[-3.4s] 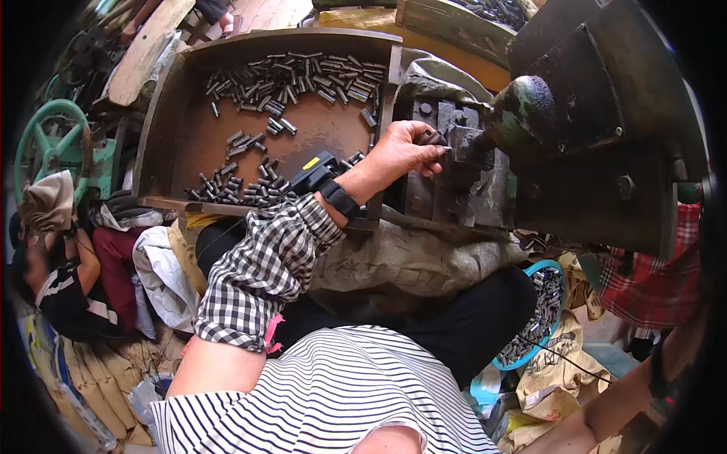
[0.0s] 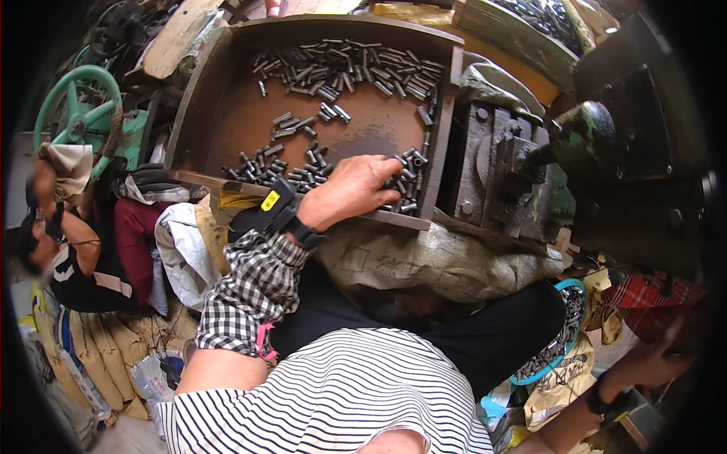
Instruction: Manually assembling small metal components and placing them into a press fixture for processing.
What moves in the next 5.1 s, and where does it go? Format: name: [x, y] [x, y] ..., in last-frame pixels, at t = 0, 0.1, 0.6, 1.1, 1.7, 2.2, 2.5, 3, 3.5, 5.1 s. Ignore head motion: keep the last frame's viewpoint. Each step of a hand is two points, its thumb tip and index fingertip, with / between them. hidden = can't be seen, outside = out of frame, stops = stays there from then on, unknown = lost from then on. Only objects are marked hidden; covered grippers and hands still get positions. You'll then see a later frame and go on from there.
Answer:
green press handwheel wrapped in red plaid cloth: [652, 304] [661, 314] [639, 264] stops
handful of small metal pins and sleeves: hidden hidden hidden hidden [424, 162] [405, 134] [429, 150] [436, 148] [443, 166] [408, 138]
left hand: [394, 193]/[396, 172] [403, 192]/[402, 173] [397, 187]/[392, 177] [397, 177]/[397, 174] [427, 156]/[425, 152] [419, 132]/[414, 129] [426, 144]/[424, 145] [425, 143]/[433, 141] [436, 169]/[439, 161] [409, 147]/[402, 142]

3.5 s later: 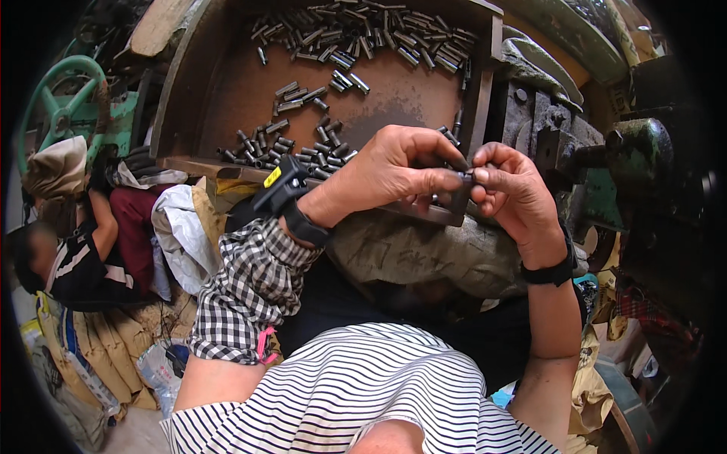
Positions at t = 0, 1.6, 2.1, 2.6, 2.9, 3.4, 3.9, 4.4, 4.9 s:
handful of small metal pins and sleeves: [463, 176] [417, 135] [444, 136] [446, 138] [446, 136] [444, 131] [444, 127] [442, 131] [441, 139]
left hand: [456, 180]/[459, 169] [418, 146]/[409, 139] [434, 132]/[441, 129] [438, 135]/[441, 135] [440, 133]/[444, 135] [442, 133]/[446, 131] [436, 127]/[442, 126] [436, 127]/[441, 128] [453, 149]/[452, 148]
right hand: [479, 168]/[477, 161] [453, 154]/[456, 147] [473, 134]/[471, 135] [477, 136]/[473, 139] [478, 135]/[475, 139] [478, 136]/[477, 138] [483, 134]/[483, 135] [475, 136]/[474, 137] [470, 141]/[470, 144]

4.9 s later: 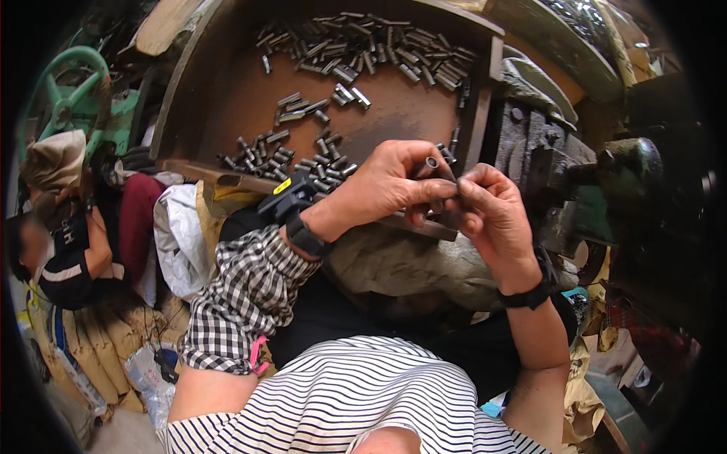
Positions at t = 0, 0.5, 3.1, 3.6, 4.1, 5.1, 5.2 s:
green press handwheel wrapped in red plaid cloth: [650, 329] [650, 329] hidden [669, 365] hidden [658, 362] [658, 362]
handful of small metal pins and sleeves: [438, 174] [397, 155] [538, 182] [539, 182] hidden hidden hidden
left hand: [449, 185]/[448, 182] [407, 156]/[409, 155] [537, 180]/[536, 173] [533, 172]/[528, 171] [431, 210]/[434, 193] [417, 200]/[419, 196] [413, 206]/[419, 200]
right hand: [466, 176]/[466, 179] [537, 323]/[551, 296] unknown

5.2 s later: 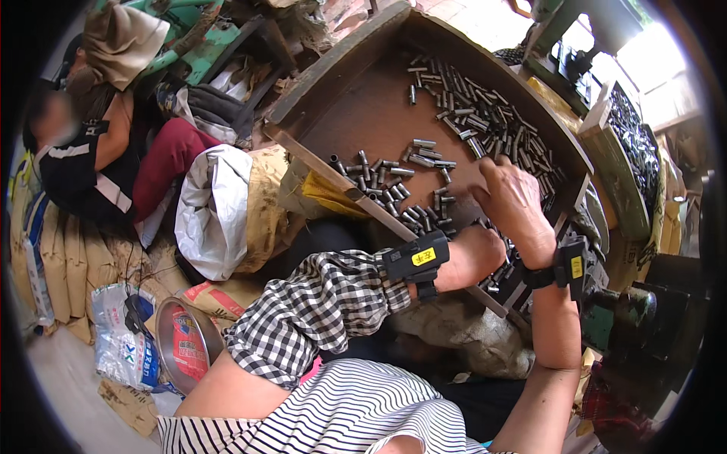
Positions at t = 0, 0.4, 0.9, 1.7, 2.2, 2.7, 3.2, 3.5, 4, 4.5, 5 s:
handful of small metal pins and sleeves: hidden hidden hidden [505, 265] [514, 265] [517, 262] [509, 289] [492, 297] [470, 211] [481, 227] [492, 243]
cluster of short steel sleeves: [429, 157] [406, 167] [487, 210] [519, 224] stops
left hand: [483, 259]/[487, 255] [500, 258]/[513, 246] [477, 262]/[473, 246] [499, 252]/[502, 249] [512, 258]/[515, 259] [514, 254]/[516, 254] [511, 295]/[514, 283] [494, 321]/[511, 291] [470, 221]/[473, 211] [464, 228]/[468, 226] [474, 231]/[474, 224]
right hand: [479, 189]/[487, 172] [407, 180]/[407, 163] [489, 215]/[500, 205] [533, 267]/[530, 262] [535, 268]/[532, 268] [534, 270]/[528, 269] [528, 288]/[524, 293] [503, 300]/[503, 301] [515, 229]/[514, 220] [494, 243]/[498, 239] [497, 250]/[502, 246]

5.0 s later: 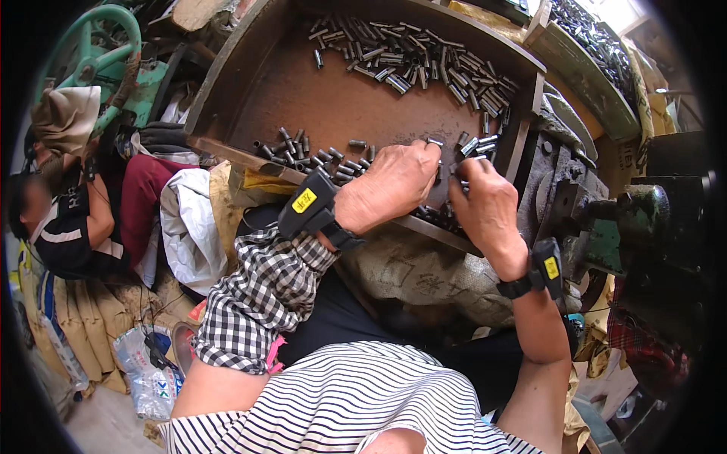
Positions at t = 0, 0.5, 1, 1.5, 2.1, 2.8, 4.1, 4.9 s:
handful of small metal pins and sleeves: [448, 174] [465, 188] [473, 185] [473, 192] [458, 169] hidden [475, 185] [478, 202]
left hand: [429, 168]/[427, 161] [467, 187]/[469, 184] [472, 187]/[475, 184] [474, 194]/[477, 192] [464, 183]/[468, 161] [423, 155]/[429, 150] [476, 187]/[480, 183] [487, 218]/[482, 213]
right hand: [462, 181]/[468, 176] [484, 203]/[482, 204] [502, 195]/[497, 197] [500, 199]/[496, 203] [494, 177]/[498, 175] [483, 165]/[482, 163] [503, 198]/[499, 197] [503, 211]/[504, 207]

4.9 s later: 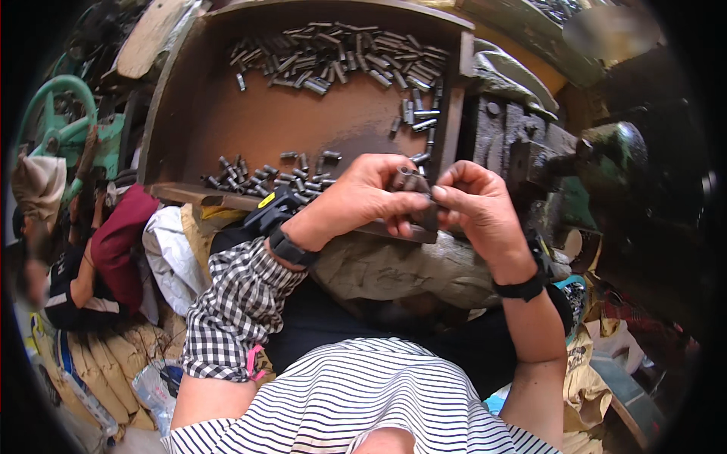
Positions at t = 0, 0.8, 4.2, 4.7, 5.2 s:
green press handwheel wrapped in red plaid cloth: [642, 323] [644, 288] hidden [661, 331] [677, 346]
handful of small metal pins and sleeves: [413, 185] [374, 197] [510, 156] [513, 154] hidden
left hand: [425, 200]/[423, 195] [379, 199]/[379, 191] [508, 155]/[507, 146] [513, 154]/[510, 147] [389, 163]/[390, 147]
right hand: [442, 189]/[445, 184] [667, 353]/[675, 332] unknown

